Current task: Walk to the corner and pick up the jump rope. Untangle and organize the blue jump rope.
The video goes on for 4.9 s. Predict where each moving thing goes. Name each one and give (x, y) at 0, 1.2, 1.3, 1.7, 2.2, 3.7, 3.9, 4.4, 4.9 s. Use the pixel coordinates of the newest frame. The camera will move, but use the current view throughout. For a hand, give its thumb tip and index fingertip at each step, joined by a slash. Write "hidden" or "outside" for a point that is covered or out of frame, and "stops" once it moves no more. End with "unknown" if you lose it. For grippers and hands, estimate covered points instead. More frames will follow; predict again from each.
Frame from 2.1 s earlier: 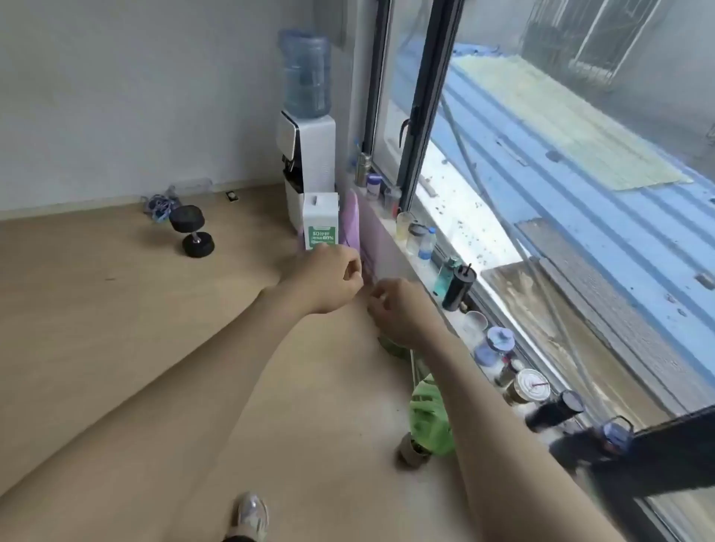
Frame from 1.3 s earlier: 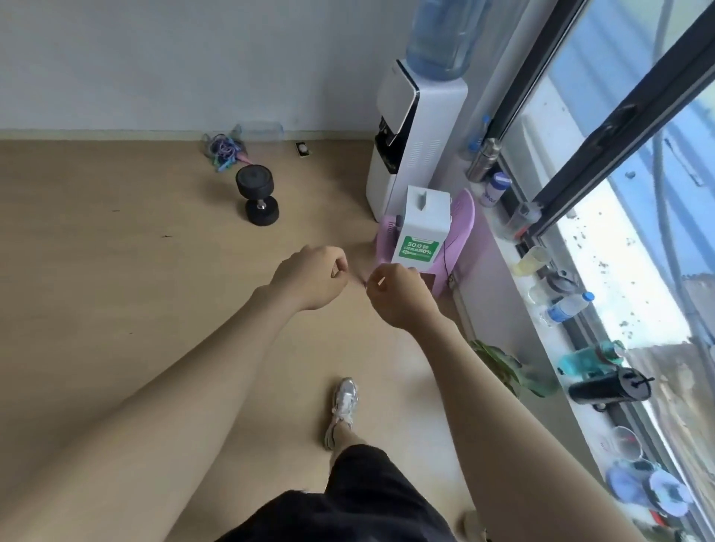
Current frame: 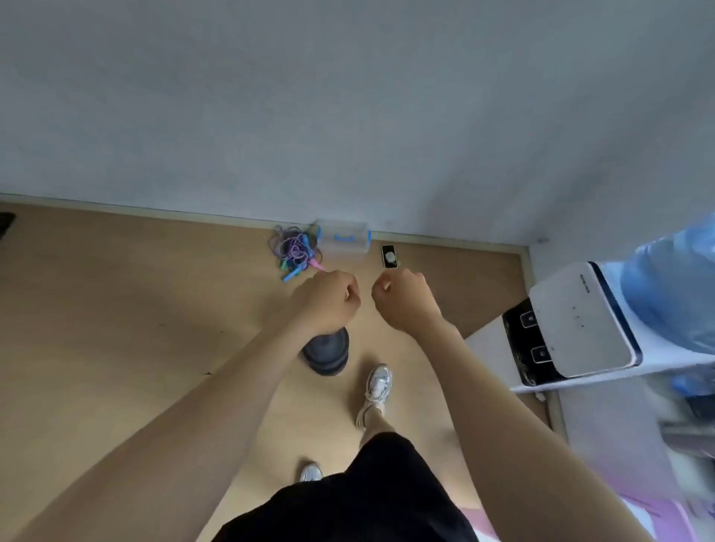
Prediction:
striped jump rope with blue handles: (295, 251) (295, 251) (295, 251) (295, 251) (295, 251) (294, 244) (298, 238) (297, 221) (305, 193)
purple jump rope with pink handles: (309, 257) (309, 257) (309, 257) (309, 257) (309, 257) (309, 257) (309, 257) (303, 238) (305, 228)
left hand: (352, 297)/(359, 304) (315, 148)/(318, 153) (317, 163)/(320, 167) (316, 198)/(320, 201) (310, 207)/(313, 212) (301, 256)/(304, 252) (301, 240)/(301, 242) (298, 190)/(293, 197) (300, 173)/(306, 166)
right hand: (383, 288)/(376, 295) (339, 148)/(341, 154) (336, 164)/(341, 170) (332, 215)/(330, 216) (327, 208)/(326, 207) (327, 243)/(326, 242) (321, 232)/(320, 232) (315, 204)/(316, 204) (309, 172)/(308, 178)

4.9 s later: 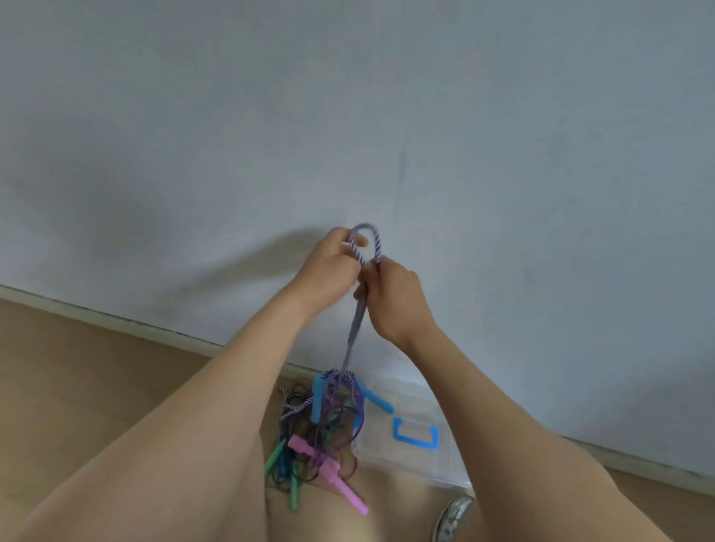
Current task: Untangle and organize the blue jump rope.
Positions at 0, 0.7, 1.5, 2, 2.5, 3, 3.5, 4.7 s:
striped jump rope with blue handles: (352, 330) (388, 311) (341, 345) (349, 323) (336, 332) (331, 342) (339, 333) (368, 322)
purple jump rope with pink handles: (333, 430) (340, 400) (323, 402) (313, 397) (309, 390) (305, 393) (307, 405) (351, 468)
left hand: (347, 272)/(367, 255) (359, 290)/(358, 310) (340, 310)/(347, 297) (337, 311)/(319, 332) (343, 296)/(308, 318) (307, 310)/(301, 289) (294, 317)/(323, 325) (355, 273)/(372, 251)
right hand: (374, 273)/(366, 287) (436, 252)/(441, 242) (359, 298)/(365, 310) (413, 228)/(393, 242) (389, 277)/(371, 269) (425, 399)/(428, 375) (368, 301)/(363, 317) (357, 300)/(345, 321)

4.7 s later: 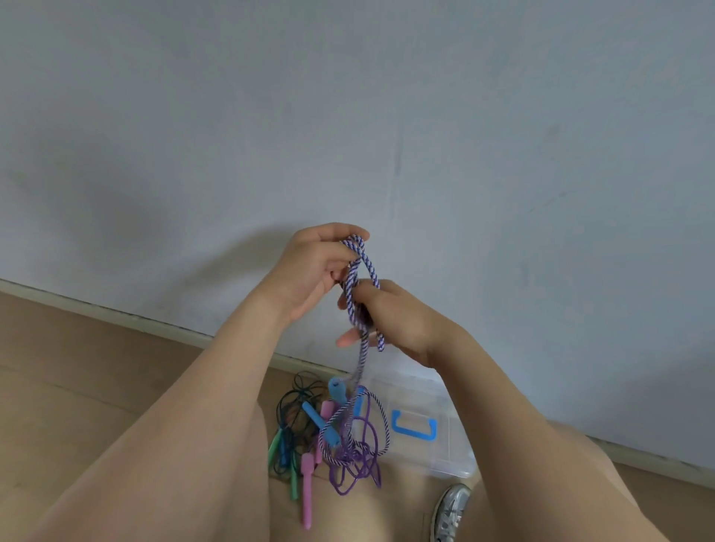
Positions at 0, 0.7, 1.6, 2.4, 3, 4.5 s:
striped jump rope with blue handles: (360, 307) (434, 250) (409, 280) (380, 307) (457, 257) (436, 264)
purple jump rope with pink handles: (346, 453) (352, 445) (351, 449) (321, 425) (320, 417) (306, 387)
left hand: (352, 265)/(369, 243) (365, 327)/(359, 343) (351, 325)/(376, 303) (365, 302)/(370, 286) (315, 332)/(329, 336) (352, 343)/(330, 326)
right hand: (354, 292)/(342, 312) (450, 239)/(432, 214) (397, 262)/(400, 266) (369, 314)/(363, 317) (439, 246)/(440, 234) (424, 268)/(435, 271)

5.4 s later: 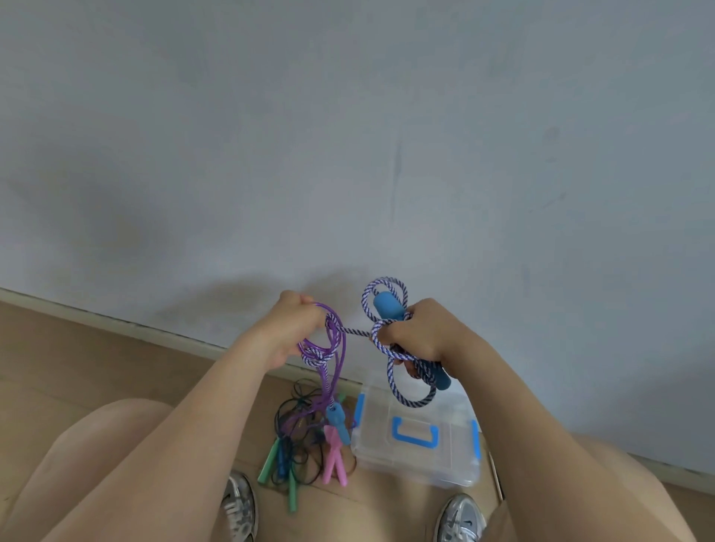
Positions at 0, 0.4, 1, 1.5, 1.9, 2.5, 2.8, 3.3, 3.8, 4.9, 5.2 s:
striped jump rope with blue handles: (391, 335) (371, 343) (381, 328) (387, 337) (388, 346) (393, 346) (397, 352) (397, 335) (395, 342) (425, 307) (432, 290)
purple jump rope with pink handles: (324, 374) (334, 388) (347, 407) (348, 401) (347, 410) (360, 410) (358, 408) (362, 405) (361, 410) (378, 413) (378, 416)
left hand: (318, 327)/(316, 309) (331, 340)/(340, 284) (362, 326)/(363, 323) (344, 305)/(349, 309) (348, 302)/(343, 320) (353, 300)/(365, 317) (368, 298)/(378, 323) (368, 313)/(367, 324) (346, 302)/(335, 306) (330, 306)/(323, 315) (332, 339)/(317, 316)
right hand: (381, 340)/(395, 348) (361, 346)/(367, 354) (371, 330)/(373, 334) (379, 334)/(372, 340) (382, 343)/(380, 352) (389, 351)/(388, 358) (393, 359)/(390, 365) (393, 336)/(394, 339) (395, 343)/(395, 353) (412, 315)/(421, 319) (409, 296)/(412, 290)

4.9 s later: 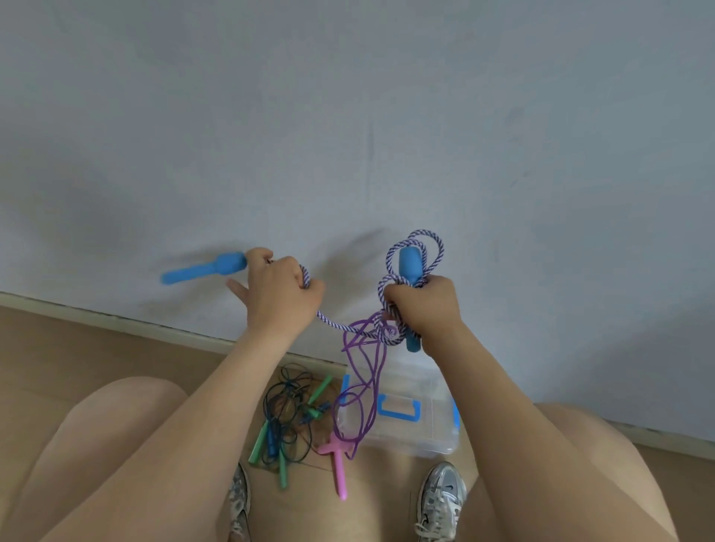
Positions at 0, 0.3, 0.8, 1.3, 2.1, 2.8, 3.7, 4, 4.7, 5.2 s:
striped jump rope with blue handles: (400, 285) (407, 269) (406, 247) (474, 241) (411, 254) (379, 279) (398, 270) (405, 264) (406, 269) (398, 269)
purple jump rope with pink handles: (357, 386) (358, 389) (357, 389) (351, 406) (308, 414) (324, 387) (340, 366) (335, 360) (330, 343) (332, 383)
left hand: (310, 287)/(303, 296) (313, 319)/(298, 298) (372, 333)/(381, 306) (343, 323)/(342, 346) (314, 350)/(325, 354) (338, 306)/(342, 322) (353, 325)/(369, 308) (366, 324)/(358, 315) (353, 299)/(351, 282) (360, 313)/(359, 294)
right hand: (388, 293)/(397, 297) (384, 274)/(387, 268) (394, 270)/(388, 268) (453, 240)/(459, 237) (400, 266)/(406, 275) (369, 290)/(372, 282) (380, 272)/(379, 275) (388, 266)/(385, 264) (399, 273)/(409, 283) (382, 268)/(384, 276)

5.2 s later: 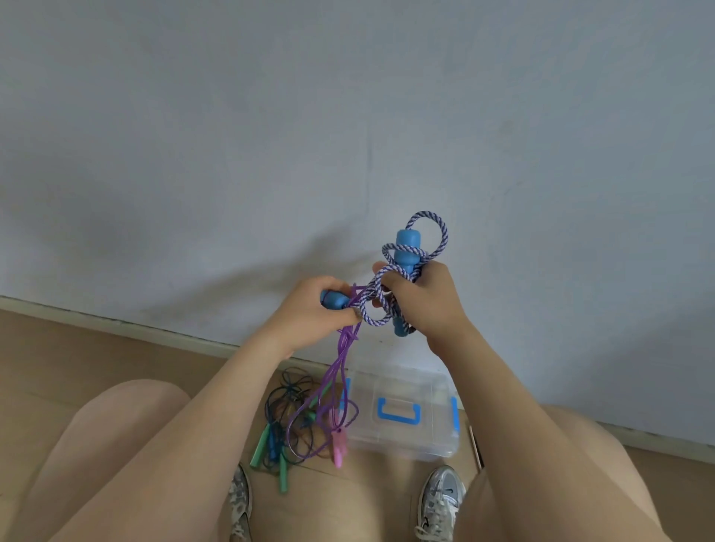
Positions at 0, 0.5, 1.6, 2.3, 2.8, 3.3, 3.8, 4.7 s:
striped jump rope with blue handles: (397, 274) (407, 276) (415, 266) (427, 272) (447, 276) (448, 275) (452, 271) (409, 273)
purple jump rope with pink handles: (333, 386) (340, 365) (317, 376) (326, 365) (320, 361) (339, 397) (356, 384) (363, 407)
left hand: (360, 317)/(359, 299) (342, 323)/(356, 301) (338, 311)/(346, 285) (318, 322)/(335, 312) (324, 333)/(358, 296) (344, 355)/(363, 321) (359, 340)/(374, 317) (366, 330)/(370, 319)
right hand: (381, 274)/(383, 281) (400, 277)/(407, 282) (401, 261)/(393, 264) (421, 264)/(415, 260) (445, 267)/(441, 274) (452, 265)/(452, 275) (453, 267)/(453, 278) (404, 268)/(390, 265)

